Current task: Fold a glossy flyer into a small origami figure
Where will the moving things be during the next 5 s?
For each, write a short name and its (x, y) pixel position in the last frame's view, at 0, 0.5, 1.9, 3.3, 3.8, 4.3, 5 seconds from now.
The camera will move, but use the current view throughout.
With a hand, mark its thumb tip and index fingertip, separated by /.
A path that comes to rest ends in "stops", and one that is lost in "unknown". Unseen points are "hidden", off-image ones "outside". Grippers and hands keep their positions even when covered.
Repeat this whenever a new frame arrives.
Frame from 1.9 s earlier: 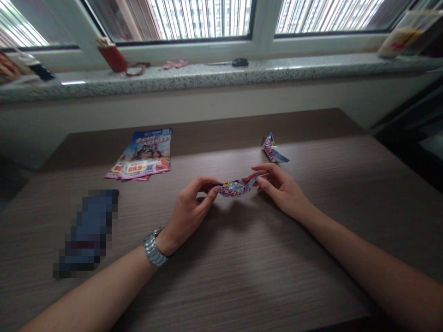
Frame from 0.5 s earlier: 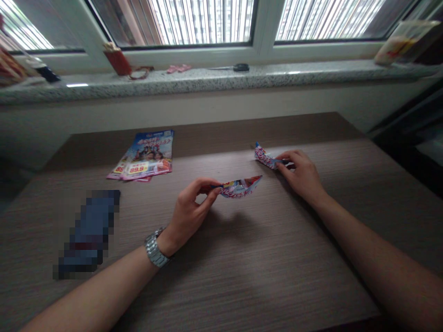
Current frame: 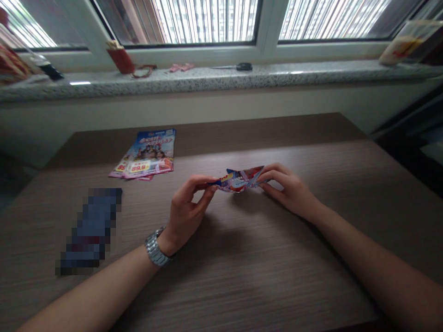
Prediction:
folded paper boat: (230, 184) (235, 175) (235, 190) (238, 192) stops
folded paper boat: (247, 178) (235, 195) (237, 197) stops
left hand: (215, 190)/(215, 181) (214, 184)/(212, 178) (222, 191)/(225, 187) (230, 201)/(227, 192) (233, 208)/(233, 186) (232, 208)/(232, 190) (234, 211)/(234, 194)
right hand: (263, 186)/(258, 185) (257, 199)/(250, 198) (255, 199)/(251, 186) (252, 203)/(246, 186) (252, 203)/(246, 185) (253, 205)/(247, 187) (251, 210)/(244, 188)

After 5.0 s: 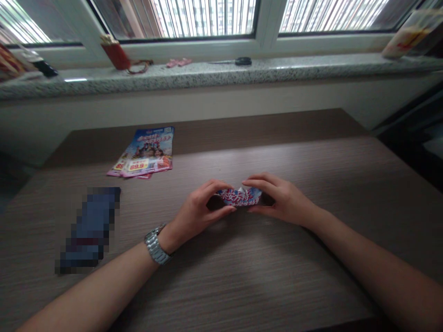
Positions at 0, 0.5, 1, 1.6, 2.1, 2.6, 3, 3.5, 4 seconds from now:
folded paper boat: (239, 197) (240, 200) (240, 200) (239, 190) stops
left hand: (233, 209)/(234, 192) (233, 210)/(237, 192) (234, 209)/(236, 194) (232, 206)/(232, 186) (225, 199)/(227, 186) (227, 202)/(230, 191) (228, 204)/(230, 190) (222, 193)/(226, 186) (220, 192)/(226, 186)
right hand: (251, 208)/(244, 186) (250, 209)/(238, 191) (250, 208)/(240, 189) (254, 199)/(252, 188) (254, 201)/(251, 189) (255, 200)/(252, 186) (256, 198)/(255, 192) stops

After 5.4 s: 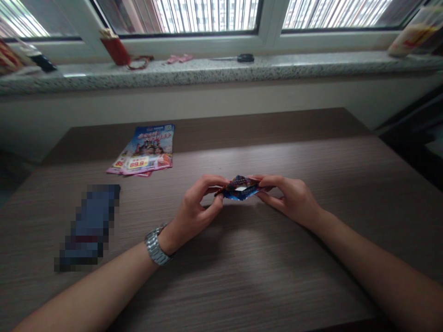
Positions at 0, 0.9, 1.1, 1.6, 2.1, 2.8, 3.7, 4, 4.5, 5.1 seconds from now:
folded paper boat: (241, 188) (242, 188) (242, 189) (242, 188) (245, 173) (275, 148) stops
folded paper boat: (241, 185) (242, 185) (242, 186) (242, 186) (245, 174) (273, 150) stops
colorful glossy flyer: (150, 148) (150, 148) (150, 148) (150, 148) (150, 148) (150, 148) (150, 148) (150, 148) (148, 150) (163, 154)
left hand: (223, 198)/(229, 186) (226, 199)/(232, 192) (226, 197)/(230, 192) (226, 196)/(229, 191) (222, 191)/(224, 175) (222, 191)/(227, 184) (223, 191)/(228, 191) (218, 190)/(224, 181) (175, 180)/(166, 161) (181, 189)/(179, 172)
right hand: (259, 196)/(258, 187) (261, 191)/(258, 188) (260, 194)/(259, 190) (260, 192)/(259, 189) (266, 180)/(265, 176) (284, 154)/(288, 154) (254, 185)/(257, 189) stops

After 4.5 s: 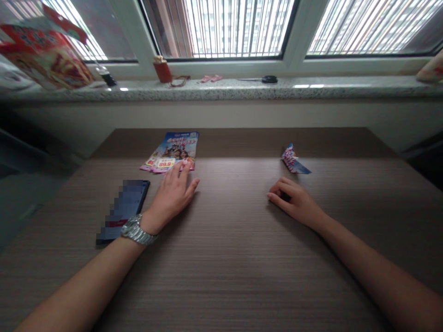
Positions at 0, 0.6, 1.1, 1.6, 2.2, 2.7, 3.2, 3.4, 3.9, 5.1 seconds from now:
colorful glossy flyer: (178, 152) (189, 157) (210, 169) (238, 179) (251, 187) (252, 195) (260, 209) (260, 209) (260, 209) (251, 196)
left hand: (197, 180)/(191, 163) (202, 189)/(201, 174) (219, 202)/(225, 188) (245, 222)/(254, 205) (254, 217)/(261, 198) (249, 200)/(241, 174) (258, 216)/(250, 182) (258, 216)/(249, 181) (253, 209)/(249, 181) (245, 215)/(246, 187)
right hand: (270, 195)/(272, 199) (270, 194)/(272, 199) (270, 195)/(272, 199) (270, 194)/(271, 199) (268, 197)/(259, 187) (267, 201)/(258, 189) (254, 203)/(248, 181) (257, 201)/(254, 179) (259, 198)/(259, 177) (264, 220)/(254, 191)

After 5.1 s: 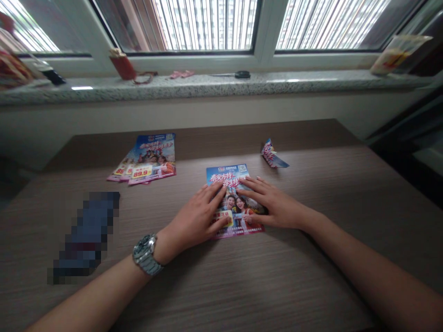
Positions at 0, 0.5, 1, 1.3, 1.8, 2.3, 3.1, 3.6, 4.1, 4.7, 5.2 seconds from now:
colorful glossy flyer: (233, 197) (230, 196) (231, 196) (231, 195) (232, 194) (231, 190) (233, 198) (235, 206) stops
left hand: (228, 218)/(228, 189) (228, 217)/(228, 188) (229, 243)/(236, 200) (227, 227)/(236, 202) (227, 225)/(236, 203) (220, 213)/(231, 207) (222, 204)/(228, 185) (222, 205)/(227, 192) (219, 199)/(218, 186) (217, 198)/(214, 191) (215, 197)/(212, 191)
right hand: (248, 220)/(236, 192) (255, 231)/(238, 200) (254, 229)/(237, 200) (254, 230)/(237, 199) (256, 211)/(241, 208) (254, 208)/(244, 202) (248, 201)/(248, 198) (247, 199)/(246, 196) (246, 198)/(245, 187) (246, 197)/(247, 188) (249, 195)/(247, 189)

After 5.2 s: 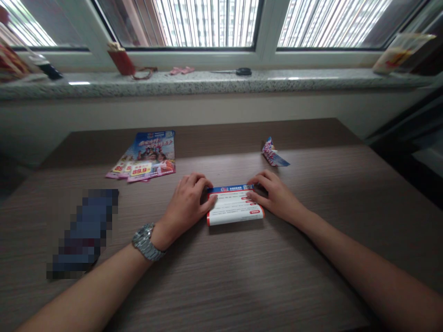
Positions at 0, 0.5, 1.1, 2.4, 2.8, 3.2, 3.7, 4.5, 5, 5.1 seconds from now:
left hand: (215, 195)/(212, 189) (215, 194)/(212, 189) (215, 192)/(212, 188) (214, 192)/(211, 189) (214, 191)/(212, 189) (215, 191)/(212, 189) (214, 191)/(212, 189) (214, 191)/(212, 189) (212, 187)/(217, 187) (214, 192)/(224, 188)
right hand: (249, 194)/(247, 187) (249, 191)/(248, 187) (249, 190)/(250, 187) (248, 189)/(250, 188) (249, 189)/(250, 188) (249, 189)/(250, 188) (248, 189)/(250, 188) (247, 190)/(237, 189) stops

